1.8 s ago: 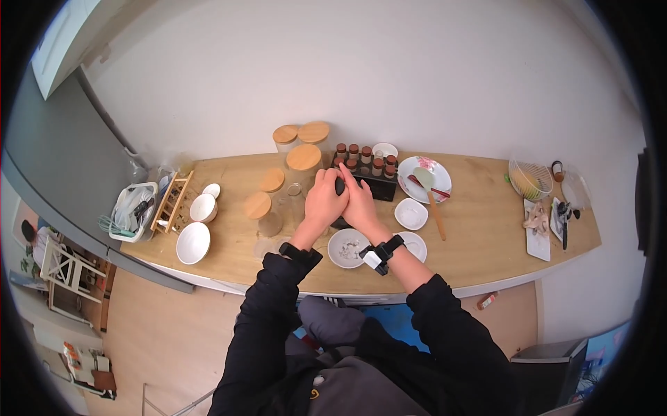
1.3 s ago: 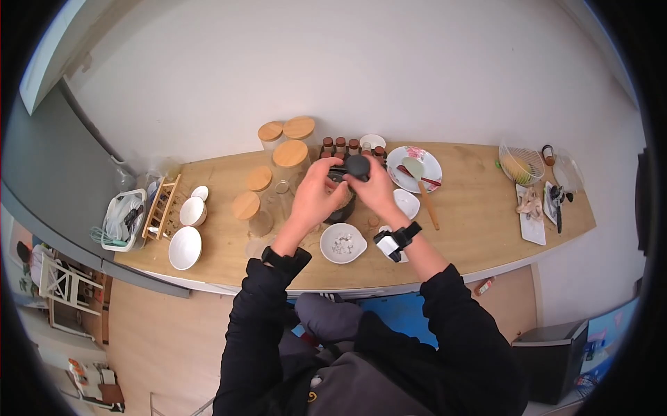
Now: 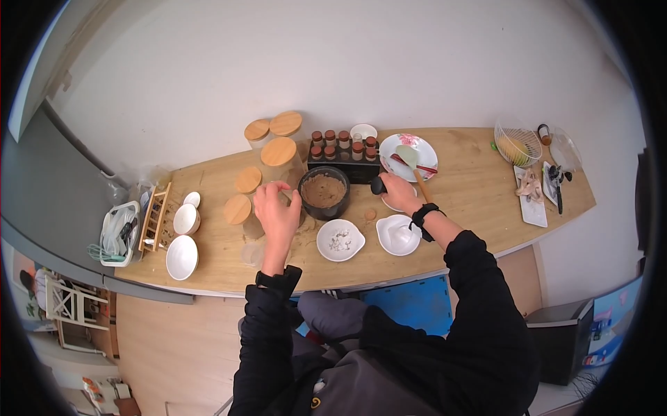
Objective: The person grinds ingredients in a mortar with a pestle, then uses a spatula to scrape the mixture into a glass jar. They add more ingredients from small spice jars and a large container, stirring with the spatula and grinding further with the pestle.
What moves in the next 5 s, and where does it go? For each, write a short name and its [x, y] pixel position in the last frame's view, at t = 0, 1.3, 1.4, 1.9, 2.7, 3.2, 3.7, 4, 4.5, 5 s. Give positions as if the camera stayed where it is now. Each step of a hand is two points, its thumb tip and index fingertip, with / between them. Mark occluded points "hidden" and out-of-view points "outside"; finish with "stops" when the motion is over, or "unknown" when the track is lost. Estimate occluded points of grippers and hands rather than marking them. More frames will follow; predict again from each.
green silicone spoon with wooden handle: [417, 173] [417, 173] [417, 173] [417, 173] [419, 179] [391, 162] [356, 172] [352, 161] [344, 166] [338, 154]
left hand: [294, 194]/[286, 188] [283, 192]/[260, 179] [283, 192]/[260, 181] [285, 194]/[270, 187] stops
right hand: [383, 194]/[382, 179] [389, 193]/[382, 183] [389, 193]/[382, 181] [391, 198]/[382, 175] [422, 188]/[420, 193] [420, 191]/[416, 180] [394, 172]/[381, 165] [384, 158]/[373, 153] [368, 157]/[358, 155] [363, 148]/[355, 142]

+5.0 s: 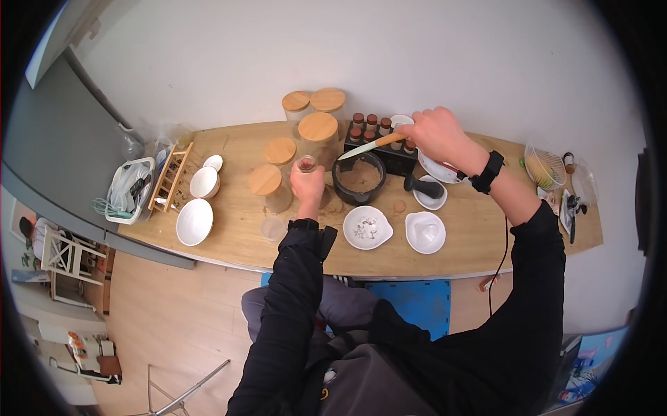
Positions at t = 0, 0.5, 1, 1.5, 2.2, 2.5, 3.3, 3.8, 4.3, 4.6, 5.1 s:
green silicone spoon with wooden handle: [385, 140] [383, 141] [383, 143] [378, 143] [382, 142] [392, 151] [387, 147] [392, 151] [389, 153] [394, 161] [392, 155]
right hand: [414, 139]/[407, 132] [413, 140]/[407, 133] [413, 138]/[406, 134] [404, 137]/[399, 136] [409, 135]/[408, 138] [412, 142]/[412, 143] [405, 140]/[408, 142] [412, 147]/[414, 150] [410, 152]/[412, 154] [417, 158]/[417, 158] [417, 149]/[409, 149]

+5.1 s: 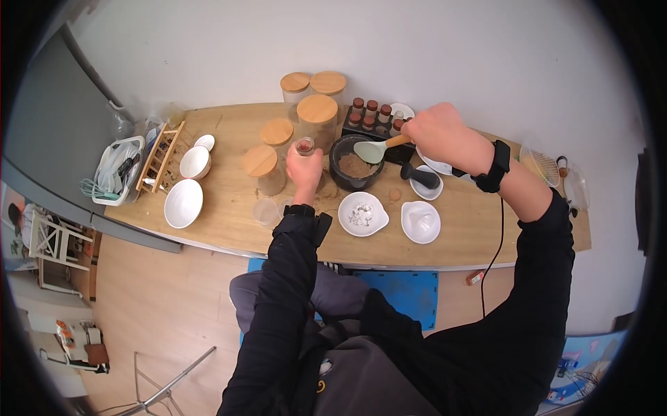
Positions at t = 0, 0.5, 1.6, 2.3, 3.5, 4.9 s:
green silicone spoon with wooden handle: [396, 140] [381, 131] [380, 146] [390, 137] [386, 142] [409, 157]
right hand: [423, 136]/[414, 135] [406, 126]/[407, 128] [405, 142]/[404, 141] [415, 127]/[413, 128] [405, 130]/[407, 134] [433, 158]/[432, 153]

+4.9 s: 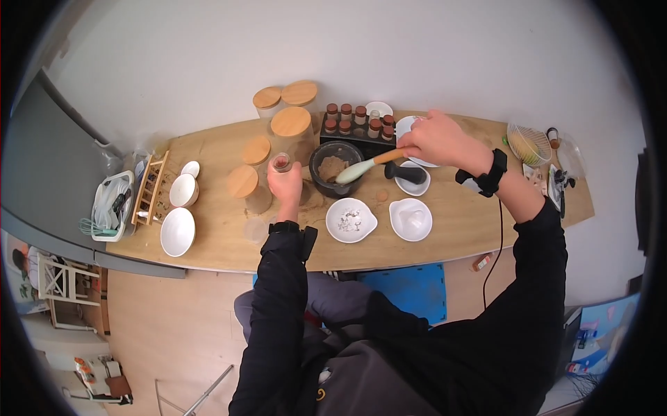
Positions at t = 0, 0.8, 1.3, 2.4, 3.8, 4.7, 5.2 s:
clear glass bottle: [287, 176] [285, 175] [284, 175] [286, 174] [300, 183] stops
green silicone spoon with wooden handle: [384, 158] [437, 125] [439, 132] stops
small red spatula: [427, 149] [427, 149] [427, 149] [370, 155] [358, 163] [365, 161] [369, 162]
left hand: [295, 163]/[284, 159] [296, 162]/[285, 158] [295, 162]/[285, 159] [299, 165]/[290, 159] [317, 174]/[318, 173] [315, 180]/[317, 175] [313, 180]/[317, 174]
right hand: [409, 155]/[408, 150] [448, 145]/[449, 135] [450, 153]/[449, 150] [391, 154]/[389, 149] [370, 155]/[365, 156] [388, 156]/[382, 155] [391, 157]/[385, 156]

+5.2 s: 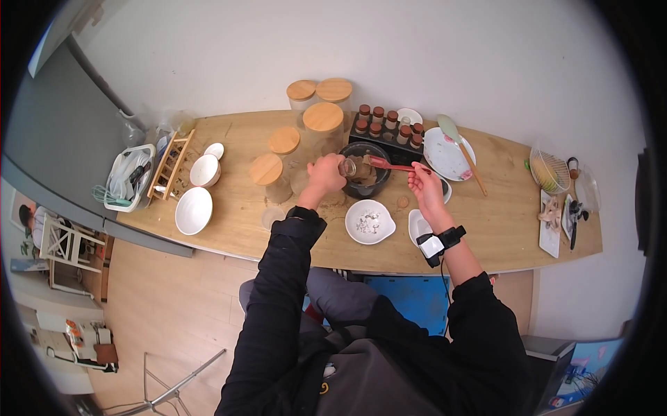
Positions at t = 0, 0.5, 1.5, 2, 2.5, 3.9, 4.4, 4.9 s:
clear glass bottle: [322, 175] [319, 174] [314, 172] [308, 171] [314, 171] [311, 178] stops
small red spatula: [396, 167] [395, 167] [394, 167] [393, 168] [393, 168] [380, 166] [371, 158] [383, 154]
left hand: [339, 178]/[343, 172] [338, 178]/[341, 170] [334, 177]/[333, 169] [327, 177]/[329, 168] [334, 177]/[336, 167] [334, 177]/[340, 165] [335, 176]/[341, 160] [334, 177]/[341, 166]

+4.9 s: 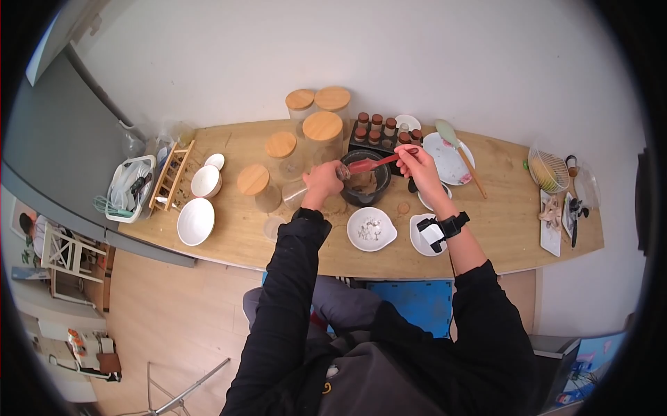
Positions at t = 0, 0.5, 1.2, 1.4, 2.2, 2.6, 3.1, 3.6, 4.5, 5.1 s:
small red spatula: [382, 161] [387, 173] [388, 176] [386, 177] [390, 174] [379, 170] [371, 163] [388, 171] [377, 171] [385, 175]
right hand: [401, 153]/[395, 152] [398, 166]/[394, 167] [405, 173]/[400, 171] [406, 173]/[400, 172] [411, 172]/[406, 170] [403, 168]/[397, 165] [383, 161]/[378, 159] [400, 161]/[396, 162] [400, 167]/[395, 165] [395, 169]/[392, 169]

